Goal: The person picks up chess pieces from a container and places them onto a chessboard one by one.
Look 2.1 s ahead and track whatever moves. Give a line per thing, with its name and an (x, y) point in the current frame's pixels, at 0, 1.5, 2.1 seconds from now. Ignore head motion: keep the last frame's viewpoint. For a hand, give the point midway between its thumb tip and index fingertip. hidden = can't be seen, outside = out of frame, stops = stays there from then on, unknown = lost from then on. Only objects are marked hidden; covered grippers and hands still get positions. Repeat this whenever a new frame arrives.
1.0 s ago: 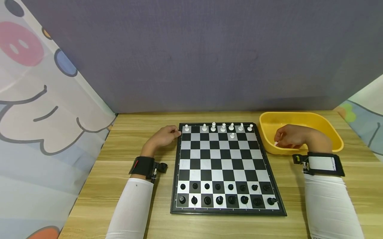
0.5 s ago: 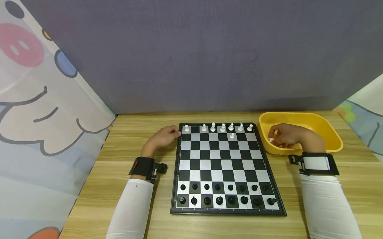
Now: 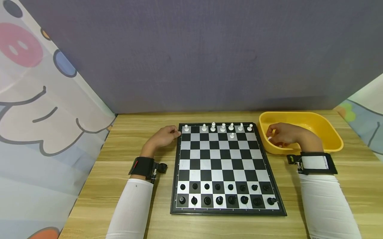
white chess knight: (270, 138) (270, 126) (263, 114)
right hand: (272, 142) (274, 130) (268, 115)

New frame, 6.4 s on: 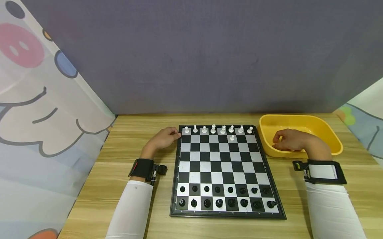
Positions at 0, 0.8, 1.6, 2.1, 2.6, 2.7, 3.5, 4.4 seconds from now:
white chess pawn: hidden hidden hidden (271, 134) (269, 136) (269, 136) (262, 126) (251, 137)
right hand: (277, 148) (274, 145) (271, 143) (271, 141) (271, 140) (272, 139) (266, 127) (255, 137)

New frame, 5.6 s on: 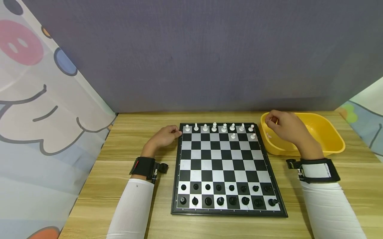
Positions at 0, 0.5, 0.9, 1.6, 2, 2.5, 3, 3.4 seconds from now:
white chess pawn: hidden hidden hidden hidden hidden (270, 133) (260, 126) (241, 126)
right hand: (269, 122) (273, 132) (273, 137) (273, 138) (272, 137) (275, 132) (265, 126) (245, 126)

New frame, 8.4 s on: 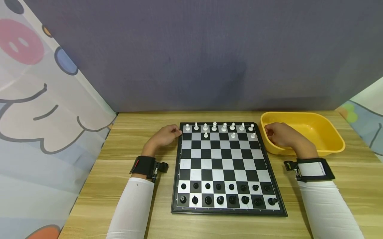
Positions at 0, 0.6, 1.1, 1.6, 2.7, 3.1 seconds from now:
white chess pawn: hidden hidden hidden (274, 123) (250, 119) (230, 125)
right hand: (272, 138) (272, 138) (271, 136) (273, 127) (255, 120) (233, 123)

